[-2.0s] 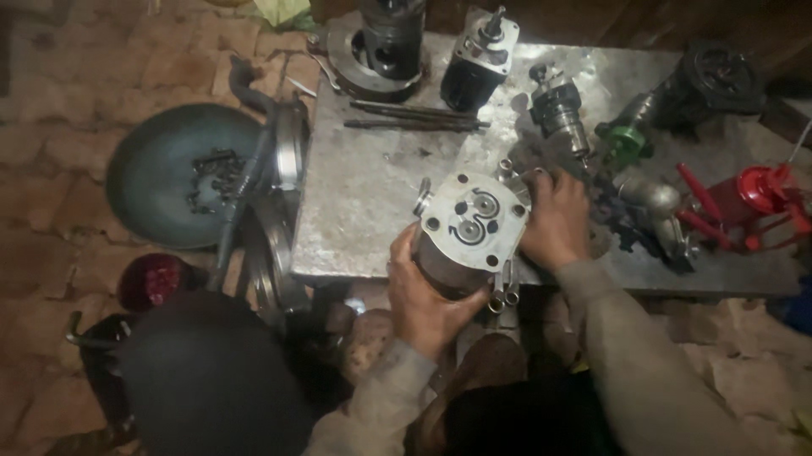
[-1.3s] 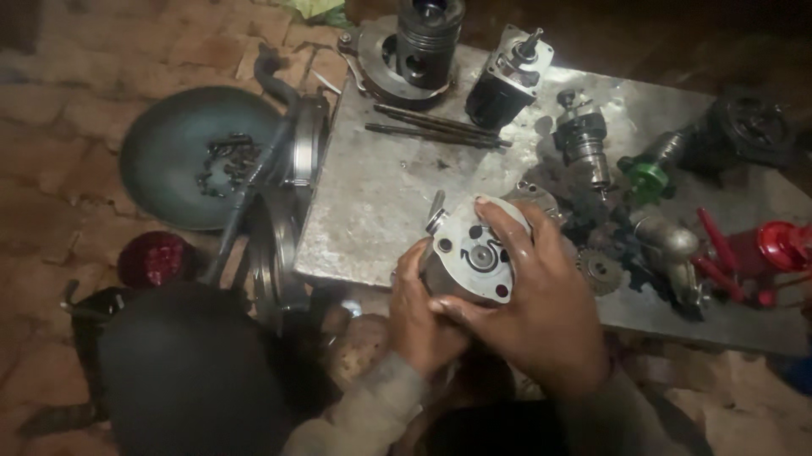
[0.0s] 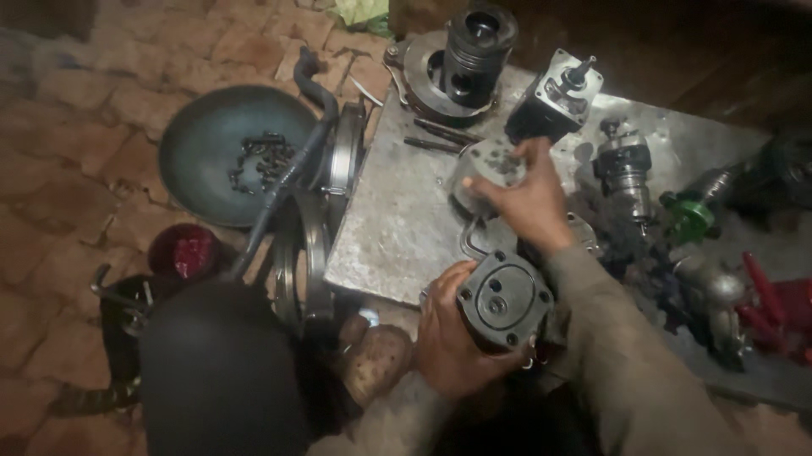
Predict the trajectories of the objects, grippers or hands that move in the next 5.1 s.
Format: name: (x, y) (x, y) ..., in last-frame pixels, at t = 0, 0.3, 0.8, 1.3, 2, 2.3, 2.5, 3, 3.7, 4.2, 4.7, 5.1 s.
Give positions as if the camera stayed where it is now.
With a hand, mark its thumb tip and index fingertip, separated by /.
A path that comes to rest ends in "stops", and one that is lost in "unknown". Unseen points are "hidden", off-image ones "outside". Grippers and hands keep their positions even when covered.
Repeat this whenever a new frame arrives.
silver gear pump housing section: (488, 177) (472, 173) (478, 177) stops
dark grey pump spacer plate with oval groove: (504, 300) (504, 298) (502, 298) (507, 304) (506, 281) (509, 277) (519, 272) (431, 176) (397, 159) (425, 180) stops
silver gear pump body with mounting flange: hidden hidden hidden hidden hidden hidden (472, 287) (503, 307) (501, 298) (493, 307) (486, 303) (458, 286)
left hand: (529, 339)/(465, 268) (531, 341)/(465, 267) (526, 343)/(464, 270) (517, 331)/(462, 266) (501, 319)/(472, 270) (502, 314)/(472, 268) (521, 326)/(469, 264) (539, 336)/(478, 282) (527, 327)/(459, 260) (494, 338)/(455, 259) (489, 333)/(456, 279) (488, 330)/(440, 263)
right hand: (471, 182)/(518, 155) (453, 190)/(494, 157) (509, 267)/(521, 205) (462, 341)/(509, 261) (477, 331)/(518, 264) (477, 330)/(520, 264) (493, 317)/(541, 253) (416, 218)/(434, 150) (402, 197)/(404, 115) (463, 351)/(499, 258) (459, 337)/(499, 268) (502, 306)/(518, 250)

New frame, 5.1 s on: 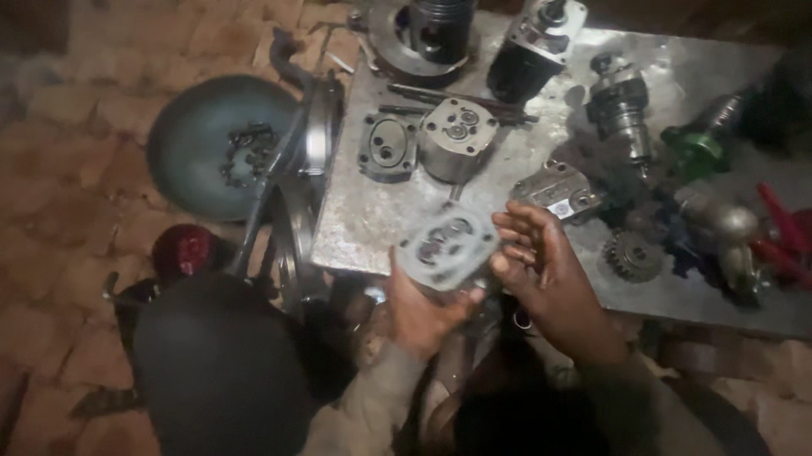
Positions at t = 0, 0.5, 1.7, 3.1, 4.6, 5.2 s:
silver gear pump body with mounting flange: (447, 251) (461, 256) (439, 230) (418, 227) (453, 293) (424, 289)
steel gear shaft: hidden (482, 308) hidden (490, 181) stops
left hand: (478, 292)/(428, 230) (408, 255)/(469, 239) (459, 267)/(403, 209) (445, 256)/(398, 211) (404, 298)/(453, 269) (412, 315)/(415, 274)
right hand: (489, 267)/(506, 209) (461, 332)/(507, 230) (432, 286)/(455, 220) (483, 205)/(488, 170) (454, 329)/(495, 238) (487, 315)/(465, 280)

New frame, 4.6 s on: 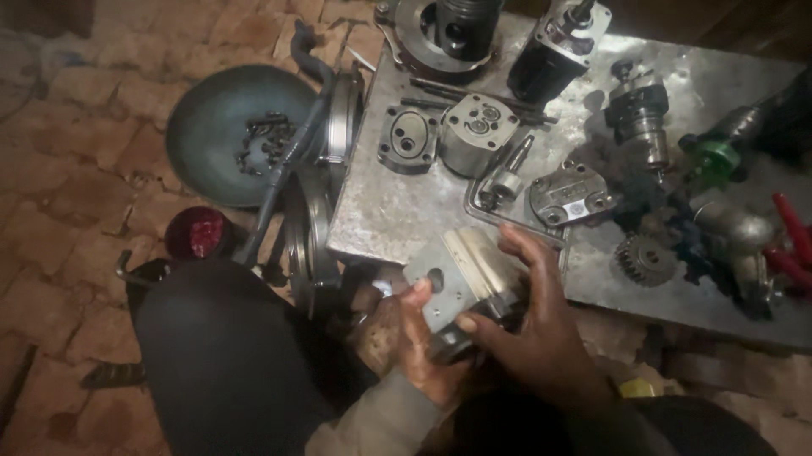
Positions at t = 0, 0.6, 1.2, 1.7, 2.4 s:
silver gear pump body with mounting flange: (462, 286) (432, 282) (434, 314) (446, 305) (444, 313)
left hand: (412, 289)/(462, 264) (420, 306)/(423, 267) (401, 311)/(424, 287) (398, 302)/(446, 297) (408, 301)/(453, 296)
right hand: (462, 322)/(506, 233) (495, 309)/(473, 275) (431, 348)/(473, 274) (428, 340)/(456, 290) (422, 333)/(439, 289)

